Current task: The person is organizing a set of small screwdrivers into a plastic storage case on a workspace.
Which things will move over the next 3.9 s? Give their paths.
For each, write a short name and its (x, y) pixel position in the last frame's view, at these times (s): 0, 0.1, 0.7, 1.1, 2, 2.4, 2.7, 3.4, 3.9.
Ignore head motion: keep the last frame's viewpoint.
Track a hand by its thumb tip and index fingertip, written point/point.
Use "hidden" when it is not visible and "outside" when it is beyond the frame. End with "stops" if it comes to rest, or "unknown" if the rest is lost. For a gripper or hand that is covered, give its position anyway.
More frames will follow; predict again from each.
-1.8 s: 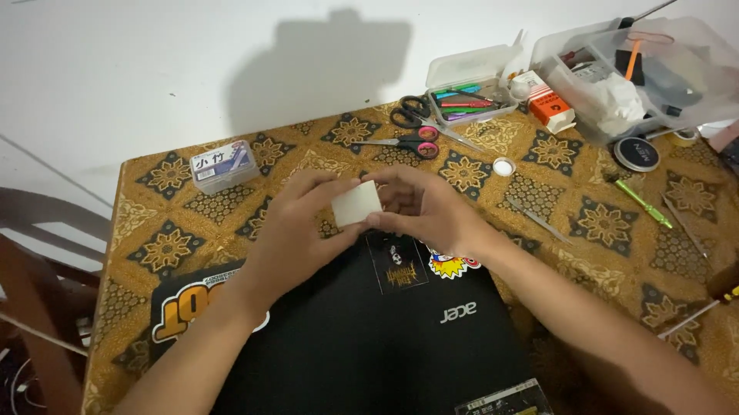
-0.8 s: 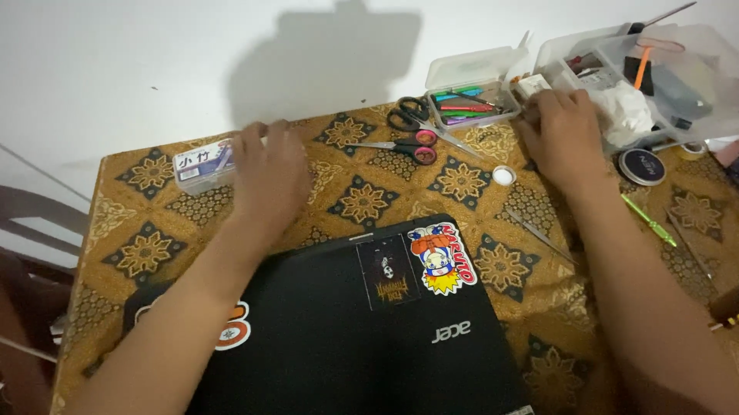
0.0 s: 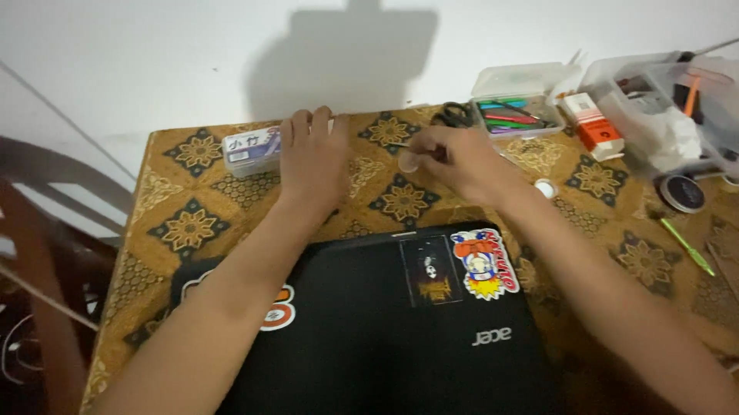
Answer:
tiny clear round jar: (409, 161) (405, 159) (406, 159) (401, 160) (389, 160) hidden hidden hidden (369, 154)
small purple and white jar lid: (545, 188) (545, 188) (496, 160) (404, 152) (391, 153) (375, 143) (374, 144) (370, 148) (366, 151)
clear plastic hinged case: (517, 112) (517, 112) (517, 112) (517, 112) (517, 112) (517, 112) (515, 107) (513, 153) (425, 334)
purple screwdriver: (508, 130) (508, 130) (508, 130) (508, 130) hidden hidden hidden (494, 179) (424, 360)
red screwdriver: (508, 119) (508, 119) (508, 119) (508, 119) (508, 119) (508, 119) (508, 119) (497, 162) (415, 342)
blue screwdriver and green pry tools: (501, 106) (501, 106) (501, 106) (501, 106) (501, 106) (501, 106) (501, 106) (491, 142) (409, 307)
left hand: (339, 155)/(339, 126) (329, 156)/(325, 124) (394, 173)/(413, 142) (393, 173)/(386, 149) (392, 163)/(381, 146) (375, 148)/(367, 116) (382, 149)/(373, 122) (393, 160)/(384, 146) (388, 388)/(392, 311)
right hand: (416, 158)/(408, 151) (428, 157)/(420, 147) (495, 171)/(480, 150) (404, 158)/(406, 144) (497, 116)/(494, 107) (555, 108)/(564, 129) (568, 119)/(573, 139) (579, 159)/(575, 180) (491, 345)/(494, 354)

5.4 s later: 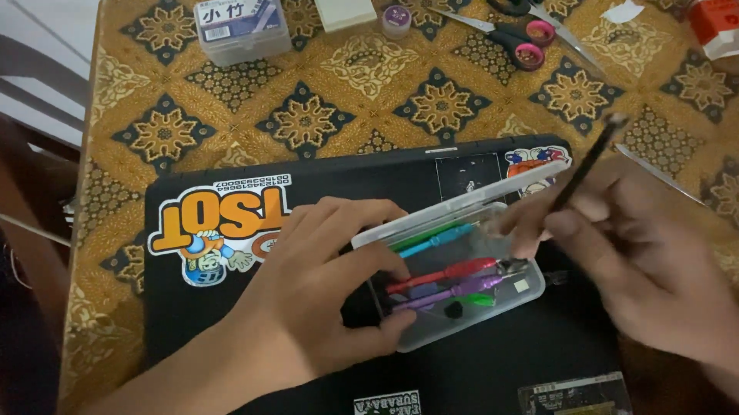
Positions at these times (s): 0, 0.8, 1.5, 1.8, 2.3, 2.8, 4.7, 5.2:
clear plastic hinged case: (460, 272) (450, 269) (460, 267) (453, 269) (448, 259) (449, 252) (482, 286) (500, 290)
purple screwdriver: (453, 292) (457, 303) (456, 291) (454, 278) (445, 263) (446, 260) hidden hidden
red screwdriver: (445, 274) (442, 287) (470, 273) (460, 267) (467, 252) (464, 249) hidden hidden
blue screwdriver and green pry tools: (433, 240) (430, 242) (421, 242) (418, 242) (412, 241) (416, 236) hidden hidden
blue triangular pry pick: hidden hidden hidden (428, 299) (428, 290) (434, 284) hidden hidden
tiny white SIM card: (521, 285) hidden hidden hidden hidden (515, 266) hidden hidden
small black square piece: (454, 310) (455, 307) (457, 305) (454, 302) (455, 293) (454, 286) hidden hidden
left hand: (415, 312)/(401, 276) (419, 312)/(385, 288) (429, 306)/(405, 220) (415, 290)/(398, 214) (410, 274)/(404, 226) (411, 278)/(409, 235) (415, 310)/(415, 271) (416, 309)/(418, 277)
right hand: (559, 216)/(541, 218) (491, 281)/(457, 254) (549, 314)/(503, 292) (536, 309)/(505, 291) (536, 318)/(496, 284) (552, 310)/(508, 283) unknown

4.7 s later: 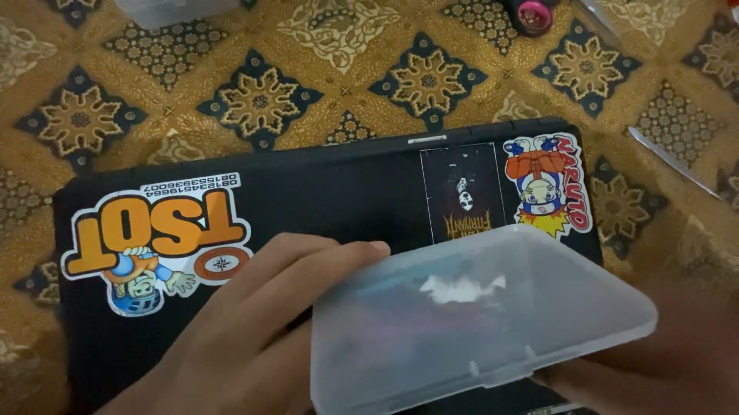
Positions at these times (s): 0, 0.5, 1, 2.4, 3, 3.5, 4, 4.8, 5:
clear plastic hinged case: (468, 320) (489, 331) (467, 315) (486, 323) (473, 309) (460, 315) (422, 287) (401, 280) (396, 271)
purple screwdriver: hidden hidden hidden hidden hidden hidden (424, 265) (623, 35) (606, 64)
red screwdriver: hidden hidden hidden hidden hidden hidden (414, 285) (599, 58) (594, 71)
blue screwdriver and green pry tools: hidden hidden hidden hidden hidden hidden (413, 277) (389, 292) (386, 278)
blue triangular pry pick: hidden hidden hidden hidden hidden hidden (398, 349) (375, 345) (372, 335)
small black square piece: hidden hidden hidden hidden hidden hidden (427, 343) (408, 341) (403, 331)
left hand: (383, 373)/(386, 314) (381, 392)/(388, 327) (374, 348)/(382, 269) (367, 359)/(380, 290) (366, 355)/(373, 296) (380, 367)/(368, 314) (382, 340)/(376, 244) (367, 323)/(356, 235) (360, 309)/(349, 231)

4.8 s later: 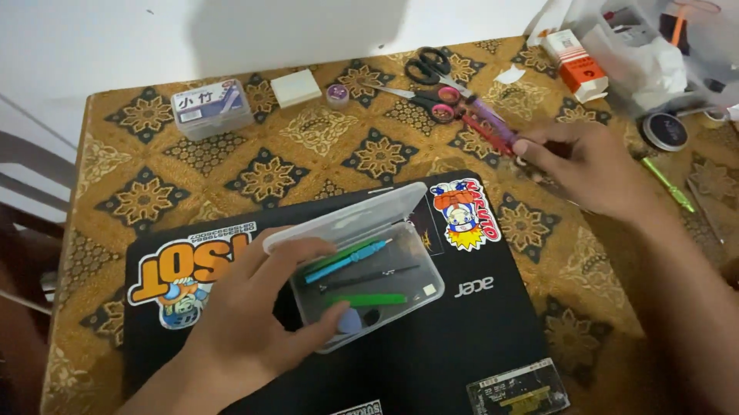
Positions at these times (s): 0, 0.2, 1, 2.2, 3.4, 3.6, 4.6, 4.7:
clear plastic hinged case: (363, 274) (361, 273) (343, 263) (342, 262) (375, 279) (366, 277) (372, 281) (374, 281)
purple screwdriver: (491, 119) (486, 135) (444, 159) stops
red screwdriver: (485, 133) (485, 140) (466, 152) stops
blue screwdriver and green pry tools: (345, 261) (346, 259) (312, 268) (327, 266) (515, 156) stops
thin black screwdriver: (364, 278) (363, 277) hidden hidden (532, 153) stops
blue triangular pry pick: (349, 322) (349, 320) (328, 320) (312, 324) (326, 318) (366, 286) (522, 163) (488, 164)
tiny white SIM card: (428, 289) (428, 288) hidden hidden (415, 290) (414, 290) stops
small black square piece: (372, 317) (370, 316) hidden (362, 306) (365, 314) (364, 313) stops
left hand: (343, 308)/(331, 246) (338, 303)/(327, 247) (341, 308)/(329, 237) (314, 301)/(323, 243) (323, 317)/(335, 268) (318, 321)/(339, 265) (319, 309)/(324, 281) (321, 311)/(324, 284)
right hand: (517, 148)/(510, 151) (530, 144)/(518, 146) (371, 286)/(330, 263) (372, 275)/(359, 265) (499, 270)/(454, 254) (384, 347)/(338, 339) (554, 156)/(545, 155) (550, 153)/(537, 152)

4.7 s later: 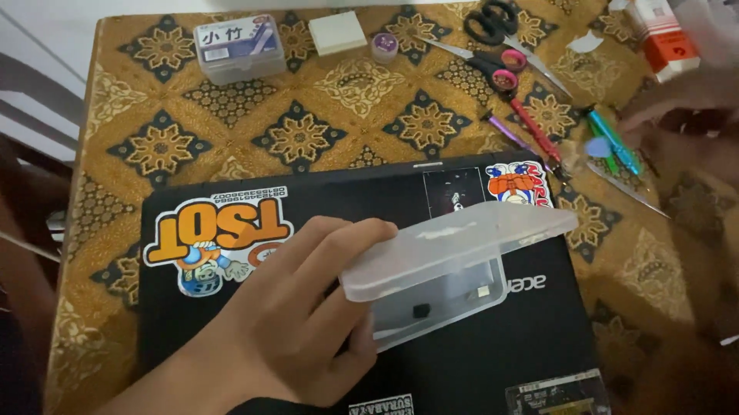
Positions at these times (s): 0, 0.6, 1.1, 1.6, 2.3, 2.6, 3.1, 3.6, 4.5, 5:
clear plastic hinged case: (439, 277) (431, 273) (428, 273) (425, 272) (432, 271) (432, 271) (430, 273) (419, 269) (417, 271) (403, 268)
tiny white SIM card: (483, 292) (478, 277) (479, 274) (487, 298) (498, 335) (518, 328) hidden hidden (349, 63) (349, 63)
thin curved silver blade: (384, 331) (383, 334) (381, 337) (377, 341) (387, 335) (394, 339) hidden hidden (337, 369) (340, 379)
small black square piece: (420, 310) (417, 309) (417, 311) (417, 312) (420, 307) (422, 309) (421, 315) (408, 320) (405, 320) (400, 319)
left hand: (371, 304)/(381, 275) (365, 300)/(389, 250) (367, 303)/(396, 243) (365, 301)/(396, 242) (368, 300)/(398, 241) (372, 303)/(400, 242) (368, 304)/(400, 239) (362, 307)/(384, 237) (359, 309)/(381, 241) (363, 322)/(382, 245)
right hand: (630, 141)/(613, 139) (550, 308)/(484, 274) (511, 286)/(484, 264) (488, 285)/(468, 263) (544, 343)/(516, 339) (533, 362)/(531, 353) (525, 277)/(524, 261) (410, 11)/(404, 12) outside (446, 340)/(448, 318)

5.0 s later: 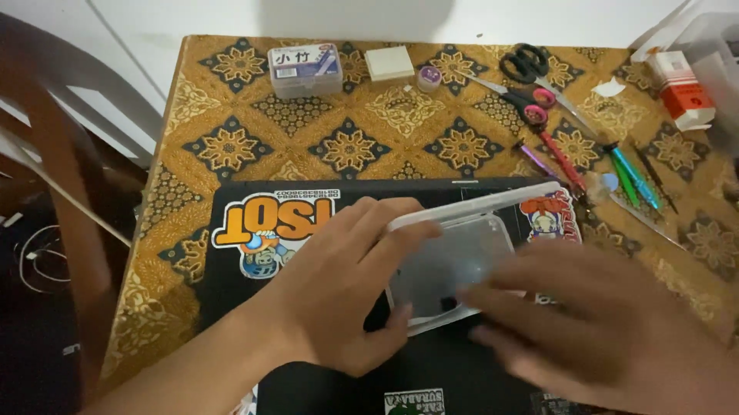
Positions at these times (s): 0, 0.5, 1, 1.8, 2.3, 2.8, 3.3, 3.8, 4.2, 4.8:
clear plastic hinged case: (453, 259) (465, 270) (465, 273) (467, 264) (453, 263) (456, 264) (452, 257) stops
thin curved silver blade: (427, 319) (424, 329) (620, 197) (613, 209) stops
small black square piece: (448, 303) (450, 305) (453, 307) (472, 255) (461, 255) (476, 255) (444, 276) (450, 281) (470, 309) hidden
left hand: (412, 306)/(436, 238) (415, 309)/(441, 248) (417, 315)/(439, 250) (424, 314)/(440, 241) (419, 312)/(444, 234) (423, 310)/(446, 230) (441, 282)/(432, 258) (439, 273)/(448, 277) (453, 298)/(450, 307) (442, 366)/(462, 357)
right hand: (481, 333)/(485, 313) (439, 341)/(426, 325) (591, 239)/(581, 235) (518, 276)/(491, 238) (470, 265)/(464, 248) (486, 248)/(492, 273) (462, 277)/(456, 280) (464, 290)/(460, 284) (493, 327)/(497, 344) (523, 409)/(504, 343)

